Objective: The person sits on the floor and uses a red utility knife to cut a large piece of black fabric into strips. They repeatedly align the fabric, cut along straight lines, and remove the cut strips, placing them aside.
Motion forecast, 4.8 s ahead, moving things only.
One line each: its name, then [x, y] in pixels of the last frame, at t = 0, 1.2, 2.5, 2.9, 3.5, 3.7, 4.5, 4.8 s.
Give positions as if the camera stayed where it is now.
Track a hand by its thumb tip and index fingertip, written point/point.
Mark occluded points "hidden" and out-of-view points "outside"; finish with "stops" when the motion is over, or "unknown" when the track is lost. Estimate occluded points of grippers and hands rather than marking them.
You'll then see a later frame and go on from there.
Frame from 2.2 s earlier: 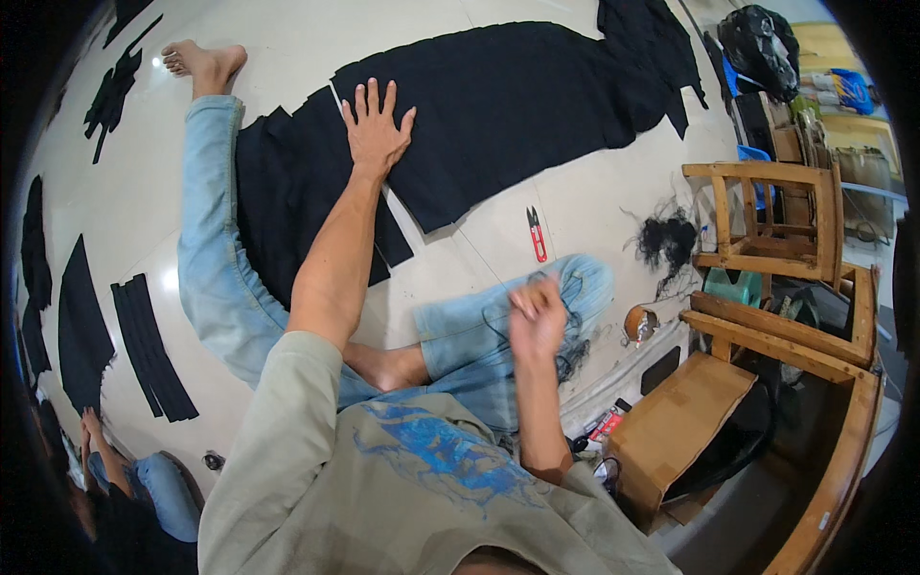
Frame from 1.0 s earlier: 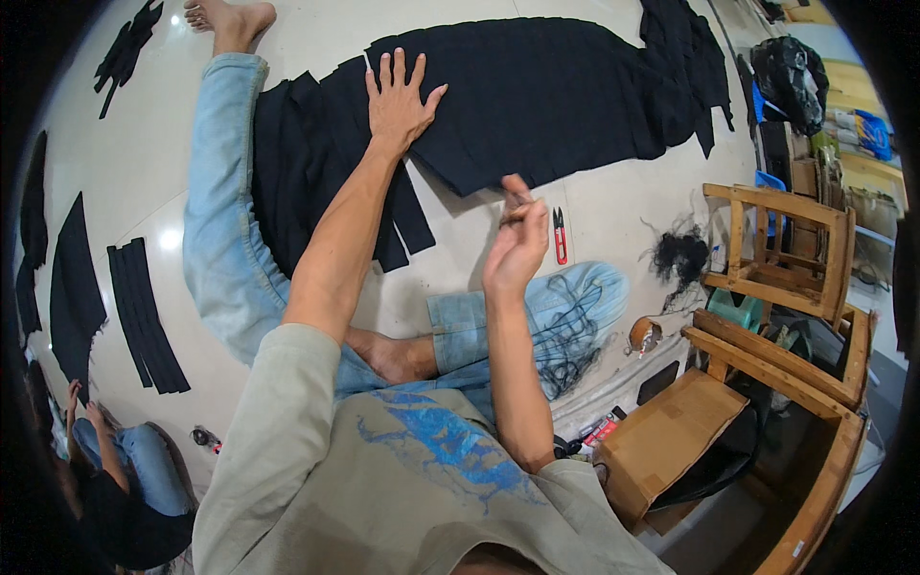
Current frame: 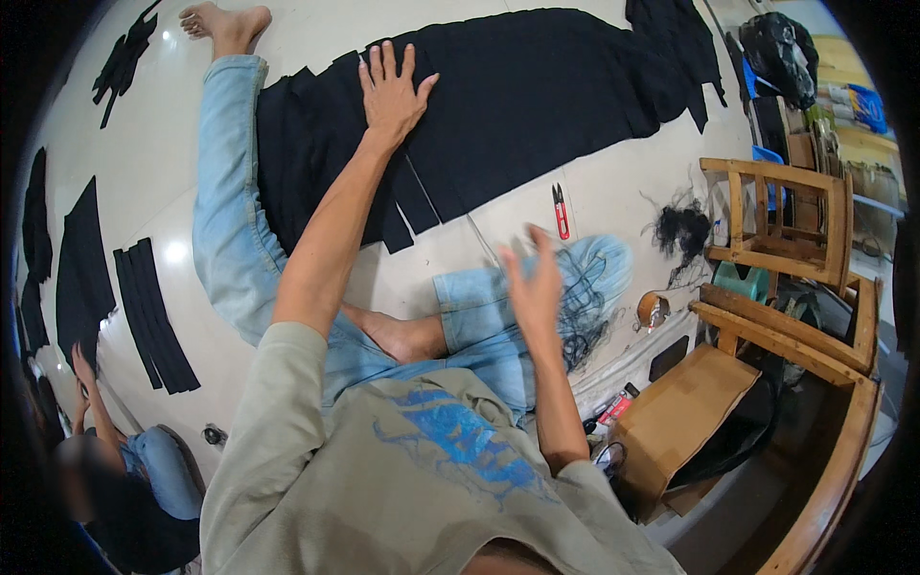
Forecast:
right hand: [519, 257]/[535, 238] [615, 388]/[607, 392] [571, 265]/[559, 288] [623, 392]/[614, 402] [466, 241]/[471, 255] [543, 206]/[525, 217] [545, 250]/[532, 257] [490, 242]/[498, 269]

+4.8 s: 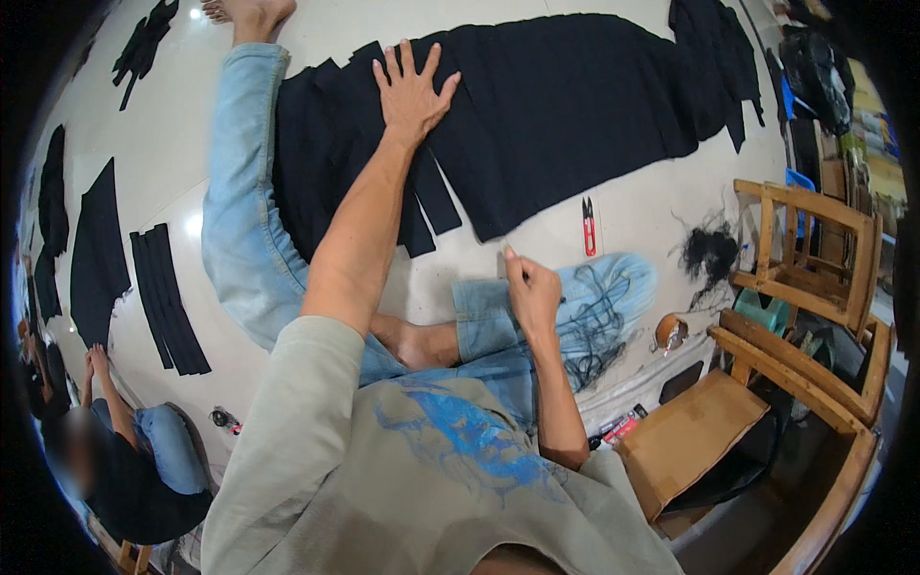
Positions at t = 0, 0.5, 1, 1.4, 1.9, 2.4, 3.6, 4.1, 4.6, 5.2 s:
pile of black fabric strips: [328, 147] [328, 147] [328, 147] [328, 147] [328, 147] [328, 147] [328, 147] [342, 163] [349, 174] [349, 174]
tangle of black thread: [595, 333] [595, 333] [595, 333] [595, 333] [595, 333] [595, 333] [595, 333] [589, 360] [600, 368] [585, 371]
right hand: [515, 253]/[520, 280] [533, 332]/[542, 363] [557, 419]/[565, 445] [579, 416]/[582, 433] [499, 246]/[495, 264] [584, 238]/[566, 262] [609, 444]/[609, 455] [593, 366]/[585, 373] [594, 380]/[599, 374] [582, 380]/[601, 362]

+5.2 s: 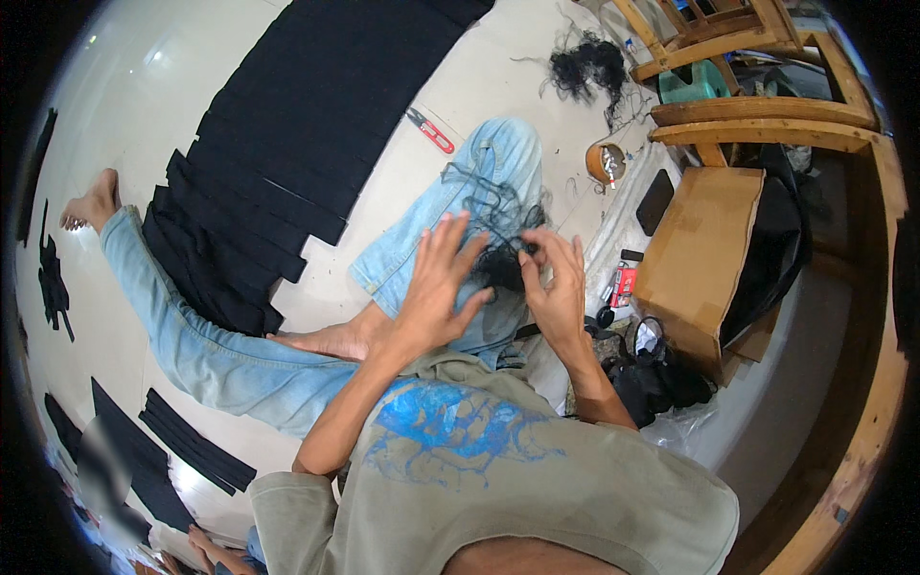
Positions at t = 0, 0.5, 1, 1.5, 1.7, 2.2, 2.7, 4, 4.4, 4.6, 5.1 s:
left hand: [481, 290]/[486, 232] [339, 204]/[311, 167] [267, 144]/[233, 127] [211, 158]/[189, 139] [286, 142]/[261, 110] [354, 218]/[350, 172] [350, 212]/[356, 181] [341, 209]/[349, 183] [343, 205]/[349, 183] [352, 207]/[354, 182] [353, 206]/[356, 181]
right hand: [521, 267]/[528, 237] [529, 200]/[520, 187] [336, 232]/[330, 212] [291, 275]/[281, 252] [363, 209]/[360, 200] [367, 199]/[376, 187] [359, 198]/[366, 186] [359, 195]/[372, 192] [361, 188]/[368, 201] [383, 196]/[388, 209] [367, 183]/[378, 202]

